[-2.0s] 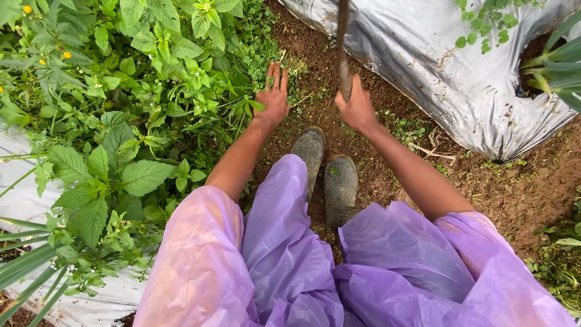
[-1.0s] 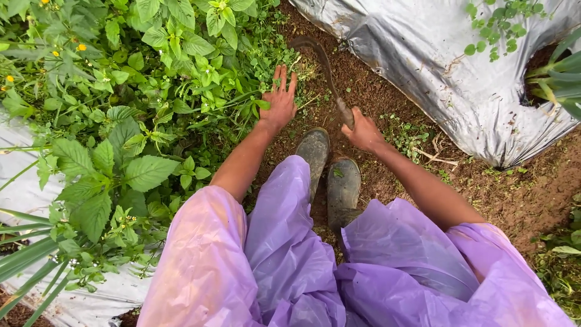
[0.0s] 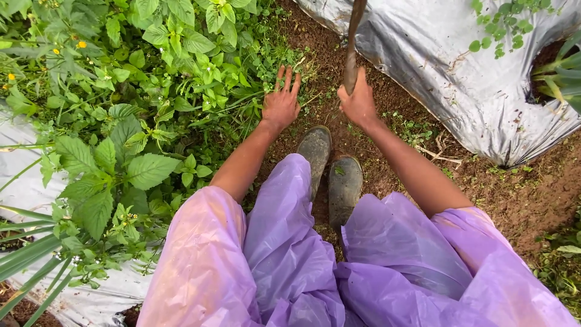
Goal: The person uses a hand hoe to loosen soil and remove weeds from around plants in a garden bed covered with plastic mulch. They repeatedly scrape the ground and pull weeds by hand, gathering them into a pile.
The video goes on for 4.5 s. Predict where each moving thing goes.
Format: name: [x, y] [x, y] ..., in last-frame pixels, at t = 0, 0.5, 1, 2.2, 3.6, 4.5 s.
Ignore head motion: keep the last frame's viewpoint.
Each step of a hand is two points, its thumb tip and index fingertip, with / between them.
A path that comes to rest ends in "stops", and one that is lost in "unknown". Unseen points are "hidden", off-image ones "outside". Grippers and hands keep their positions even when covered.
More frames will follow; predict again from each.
curved hand hoe with wooden handle: [352, 41] [339, 59] [334, 102] [335, 68] [360, 77] [340, 110]
left hand: [295, 103]/[297, 75] [299, 101]/[301, 70] [324, 86]/[338, 55] [292, 109]/[289, 88] [292, 114]/[294, 85] [292, 121]/[293, 100]
right hand: [339, 90]/[346, 76] [346, 112]/[350, 100] [337, 133]/[338, 127] [338, 119]/[339, 107] [361, 134]/[368, 120] [364, 153]/[366, 143]

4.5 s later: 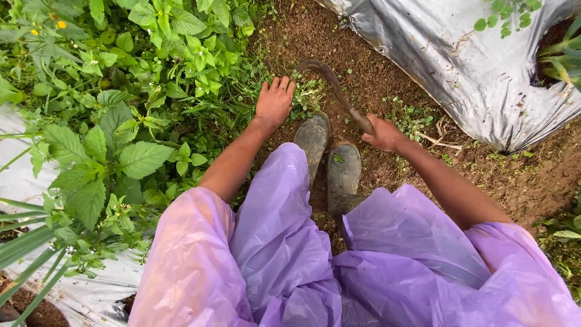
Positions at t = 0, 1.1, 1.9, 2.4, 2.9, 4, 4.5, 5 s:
curved hand hoe with wooden handle: [340, 95] [369, 44] [368, 45] [352, 93] [347, 90] [356, 99] [368, 113] [373, 91]
left hand: [290, 107]/[291, 84] [302, 114]/[302, 85] [303, 109]/[303, 87] [305, 109]/[307, 88] [302, 109]/[304, 89] [306, 105]/[309, 86] [303, 105]/[306, 87] [304, 106]/[303, 87]
right hand: [363, 139]/[366, 129] [367, 94]/[373, 80] [364, 96]/[370, 82] [373, 136]/[378, 122] [365, 138]/[368, 124] [371, 144]/[375, 126] [383, 160]/[386, 146] [386, 144]/[388, 128]

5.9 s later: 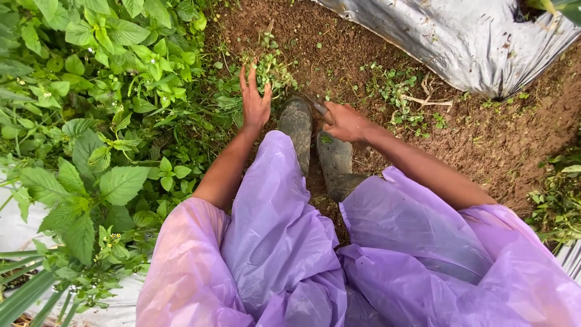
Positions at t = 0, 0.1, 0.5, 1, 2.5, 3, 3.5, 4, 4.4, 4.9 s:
curved hand hoe with wooden handle: [310, 101] [321, 102] [422, 123] [440, 99] [289, 33] [285, 59] [288, 67] [299, 32] [293, 35] [283, 23]
clump of cut green weeds: [274, 71] [282, 67] [397, 69] [369, 81] stops
left hand: [268, 82]/[252, 62] [277, 80]/[263, 57] [383, 78]/[382, 45] [345, 88]/[365, 63] [221, 78]/[220, 64] [232, 43]/[232, 76] [232, 70]/[248, 41] [222, 73]/[226, 61] [230, 77]/[229, 70] [212, 76]/[207, 52]
right hand: [327, 131]/[327, 112] [337, 134]/[337, 113] [420, 159]/[431, 156] [443, 151]/[459, 131] [303, 78]/[305, 78] [309, 97]/[314, 96] [312, 100]/[318, 101] [310, 79]/[314, 76] [312, 77]/[315, 75] [293, 64]/[297, 62]

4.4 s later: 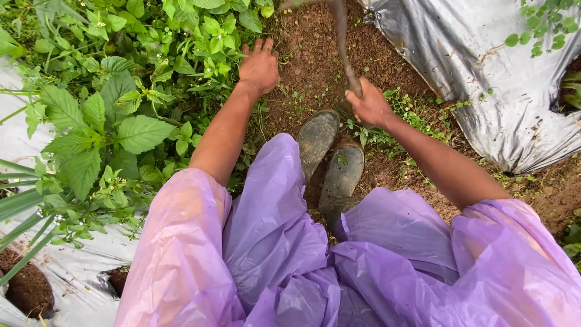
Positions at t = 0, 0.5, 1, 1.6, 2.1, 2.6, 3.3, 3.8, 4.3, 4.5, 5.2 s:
curved hand hoe with wooden handle: [343, 50] [339, 36] [329, 36] [320, 43] [321, 42] [319, 42] [327, 34] [322, 38] [324, 29] [315, 76] [399, 116]
handful of leafy weeds with roots: hidden hidden hidden hidden hidden hidden [270, 56] [271, 60] [275, 65] [277, 65] [339, 70]
left hand: [270, 68]/[271, 61] [253, 61]/[256, 37] [252, 65]/[251, 50] [259, 71]/[257, 73] [263, 69]/[260, 67] [257, 74]/[254, 49] [262, 77]/[260, 73] [279, 80]/[262, 75] [280, 83]/[264, 79] [280, 88]/[266, 87] [335, 76]/[342, 70]
right hand: [347, 95]/[350, 94] [334, 77]/[338, 76] [326, 80]/[331, 77] [328, 88]/[333, 87] [332, 88]/[339, 82] [332, 86]/[336, 81] [327, 79]/[333, 72] [327, 85]/[334, 71] [342, 82]/[347, 74] [349, 106]/[343, 94] [429, 152]/[427, 135]

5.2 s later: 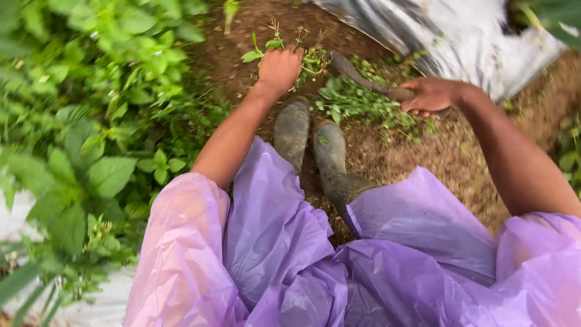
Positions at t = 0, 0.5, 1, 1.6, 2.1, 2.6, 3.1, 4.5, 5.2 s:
curved hand hoe with wooden handle: [365, 82] [392, 80] [358, 59] [342, 87] [342, 87] [342, 87] [342, 87] [342, 87] [340, 82]
handful of leafy weeds with roots: [295, 55] [324, 85] [332, 76] [324, 96] stops
left hand: [292, 62]/[298, 53] [327, 109]/[356, 86] [339, 105]/[351, 97] [293, 60]/[329, 45] outside outside [283, 9]/outside [258, 34]/[284, 5] [257, 56]/[269, 42]
right hand: [402, 108]/[396, 92] [421, 92]/[442, 100] [396, 106]/[402, 83] [378, 81]/[382, 81] outside outside outside outside [367, 107]/[370, 96]

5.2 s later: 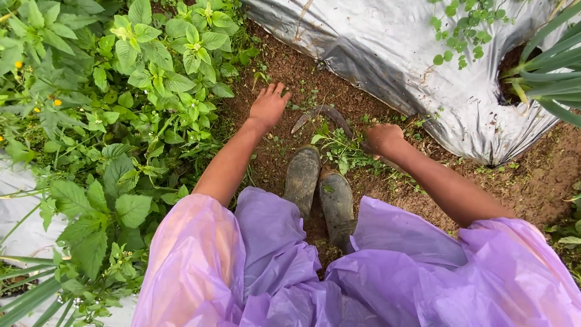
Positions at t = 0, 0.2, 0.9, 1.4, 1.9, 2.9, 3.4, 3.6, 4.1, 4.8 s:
curved hand hoe with wooden handle: [350, 134] [351, 134] [359, 127] [401, 133] [358, 166] [355, 158] [354, 151] [349, 146] [362, 157] [309, 156]
left hand: [276, 109]/[288, 98] [278, 111]/[289, 102] [289, 112]/[298, 106] [340, 125]/[343, 122] [303, 135]/[326, 122] [273, 149]/[275, 143] [291, 137]/[283, 140] [289, 140]/[284, 143] [289, 134]/[289, 136] [293, 111]/[307, 91]
right hand: [375, 158]/[379, 148] [379, 159]/[382, 150] [377, 155]/[387, 144] [411, 162]/[426, 163] [358, 182]/[361, 186] [373, 176]/[377, 183] [362, 182]/[370, 164] [365, 174]/[371, 165] [397, 180]/[393, 176] [318, 173]/[321, 178]

